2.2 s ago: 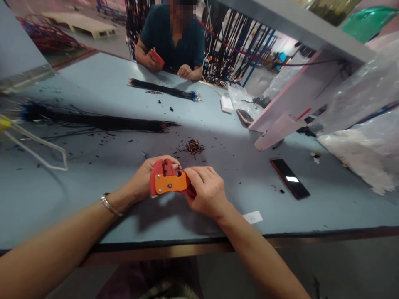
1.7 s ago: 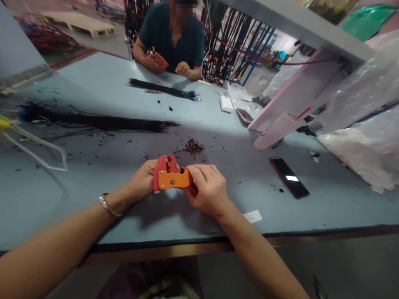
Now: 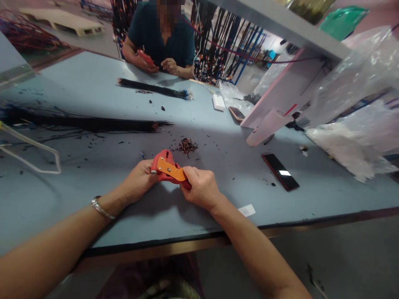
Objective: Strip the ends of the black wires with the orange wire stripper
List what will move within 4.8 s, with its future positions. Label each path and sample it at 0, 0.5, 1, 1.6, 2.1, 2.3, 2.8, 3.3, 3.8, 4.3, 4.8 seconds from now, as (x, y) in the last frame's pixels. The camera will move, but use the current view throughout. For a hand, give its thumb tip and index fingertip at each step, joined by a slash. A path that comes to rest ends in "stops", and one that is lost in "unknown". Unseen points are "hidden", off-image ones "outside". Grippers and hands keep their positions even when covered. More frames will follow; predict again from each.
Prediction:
orange and red wire stripper: (172, 170) (187, 161) (197, 159) (189, 160) (185, 160) (175, 166) (198, 148) (202, 151) (197, 154) (205, 155) (204, 158)
thin black wire: (143, 156) (133, 157) (117, 153) (110, 150) (110, 150) (110, 151) (118, 150) (122, 153) (119, 149) (116, 150) (123, 150)
left hand: (175, 174)/(177, 174) (168, 162)/(168, 168) (156, 156)/(158, 157) (148, 150)/(152, 150) (147, 150)/(151, 150) (148, 150)/(151, 150) (155, 151)/(158, 151) (157, 155)/(159, 157) (153, 150)/(154, 152) (151, 148)/(152, 151) (155, 153)/(156, 157)
right hand: (184, 181)/(182, 177) (192, 172)/(191, 161) (199, 170)/(189, 168) (188, 163)/(183, 168) (186, 158)/(179, 166) (180, 161)/(173, 172) (200, 160)/(195, 156) (193, 167)/(194, 159) (187, 169)/(185, 155) (190, 167)/(192, 158) (192, 173)/(192, 156)

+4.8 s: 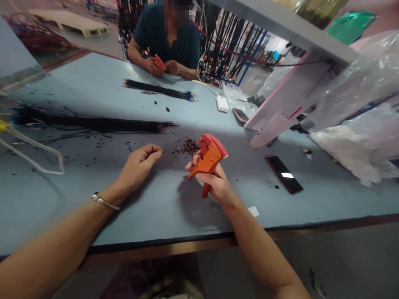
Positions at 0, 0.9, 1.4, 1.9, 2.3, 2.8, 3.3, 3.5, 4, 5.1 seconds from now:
orange and red wire stripper: (209, 159) (219, 159) (226, 167) (189, 175) (183, 179) (179, 180) (192, 164) (199, 166) (189, 174) (190, 175)
thin black wire: (131, 150) (134, 150) (144, 150) (170, 155) (172, 157) (158, 155) (168, 154) (164, 151) (170, 157) (171, 160)
left hand: (161, 153)/(162, 157) (161, 154)/(161, 161) (168, 157)/(168, 161) (169, 157)/(169, 159) (172, 158)/(171, 161) (179, 171)/(177, 168) (167, 154)/(167, 156) (164, 151)/(161, 154) (170, 157)/(167, 160) (170, 160)/(167, 164)
right hand: (197, 174)/(197, 158) (196, 166)/(196, 159) (201, 178)/(195, 166) (202, 178)/(196, 165) (199, 175)/(195, 163) (195, 175)/(192, 163) (194, 178)/(193, 165) (190, 188)/(182, 179) (188, 194)/(176, 193) (185, 195)/(181, 195)

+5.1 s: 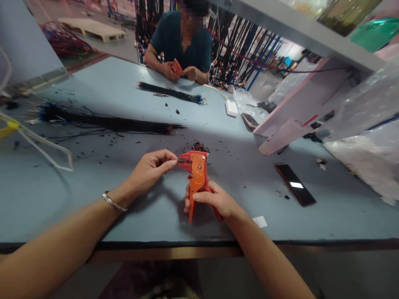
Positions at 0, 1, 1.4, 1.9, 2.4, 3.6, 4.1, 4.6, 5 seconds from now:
orange and red wire stripper: (198, 177) (199, 177) (199, 177) (198, 176) (195, 176) (210, 169) (189, 182) (182, 184) (187, 177)
left hand: (179, 161)/(176, 165) (178, 162)/(177, 167) (179, 162)/(176, 167) (178, 161)/(174, 167) (176, 160)/(173, 165) (174, 156)/(170, 161) (183, 161)/(180, 163) (186, 169)/(183, 168) (191, 174)/(188, 174)
right hand: (192, 197)/(188, 197) (191, 191)/(194, 206) (192, 189)/(194, 206) (189, 188)/(192, 204) (184, 192)/(190, 204) (200, 182)/(198, 185) (201, 181)/(202, 171) (198, 182)/(197, 172) (197, 182)/(197, 171)

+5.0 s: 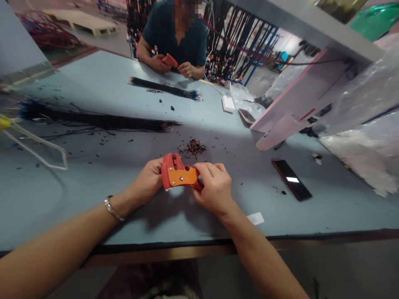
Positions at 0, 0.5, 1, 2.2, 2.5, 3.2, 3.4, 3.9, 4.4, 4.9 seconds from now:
orange and red wire stripper: (181, 176) (187, 170) (189, 167) (188, 168) (187, 168) stops
thin black wire: (179, 159) (179, 166) (155, 156) (153, 154) stops
left hand: (185, 173)/(182, 173) (177, 166)/(174, 172) (176, 170)/(178, 176) (177, 171)/(173, 179) (177, 170)/(171, 179) (179, 169)/(172, 179) (178, 169)/(171, 179) (177, 167)/(172, 175) stops
right hand: (193, 181)/(192, 169) (183, 183)/(180, 185) (182, 179)/(179, 182) (181, 180)/(185, 187) (179, 180)/(185, 189) (180, 178)/(186, 188) stops

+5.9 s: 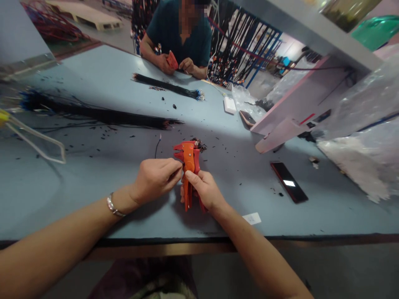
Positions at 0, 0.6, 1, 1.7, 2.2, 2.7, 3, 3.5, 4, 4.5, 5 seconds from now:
orange and red wire stripper: (190, 164) (191, 163) (205, 160) (208, 159) (190, 162) (185, 155) (198, 153) (188, 156) (173, 164) (170, 169) (170, 170)
thin black wire: (156, 149) (158, 153) (155, 147) (173, 151) (181, 171) (177, 164) (174, 157) (168, 153) hidden hidden hidden
left hand: (178, 168)/(177, 175) (177, 165)/(177, 170) (175, 158)/(175, 163) (171, 153)/(170, 155) (184, 171)/(180, 175) (177, 164)/(173, 169) (172, 155)/(171, 160) (169, 155)/(164, 161) (177, 163)/(173, 159) (182, 173)/(175, 165) (180, 175)/(174, 165)
right hand: (185, 171)/(184, 183) (185, 170)/(186, 181) (200, 165)/(194, 172) (206, 184)/(193, 167) (189, 194)/(178, 177) (183, 192)/(170, 174) (192, 190)/(181, 166) (185, 187)/(178, 169) (189, 185)/(184, 159) (191, 180)/(189, 156) (191, 177)/(190, 160)

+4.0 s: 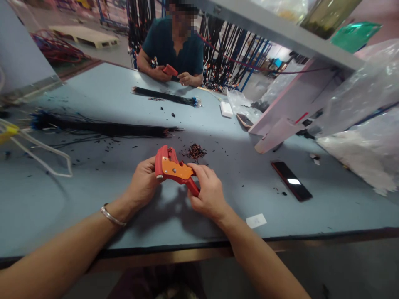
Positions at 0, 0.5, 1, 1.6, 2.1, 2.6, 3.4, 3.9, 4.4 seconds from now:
orange and red wire stripper: (176, 170) (174, 176) (174, 177) (177, 169) (180, 163) (183, 163) (212, 153) (194, 163) (192, 167)
thin black wire: hidden hidden hidden hidden hidden hidden (160, 150) (168, 153) (171, 155)
left hand: (180, 170)/(176, 166) (186, 179)/(178, 172) (184, 181)/(178, 172) (184, 171)/(180, 168) (185, 166)/(183, 163) unknown
right hand: (193, 190)/(186, 165) (195, 185)/(191, 162) (194, 182)/(192, 166) (193, 180)/(192, 171) (194, 181)/(194, 173) (192, 178)/(193, 174) (208, 176)/(198, 165) (197, 188)/(185, 182) (195, 193)/(184, 186)

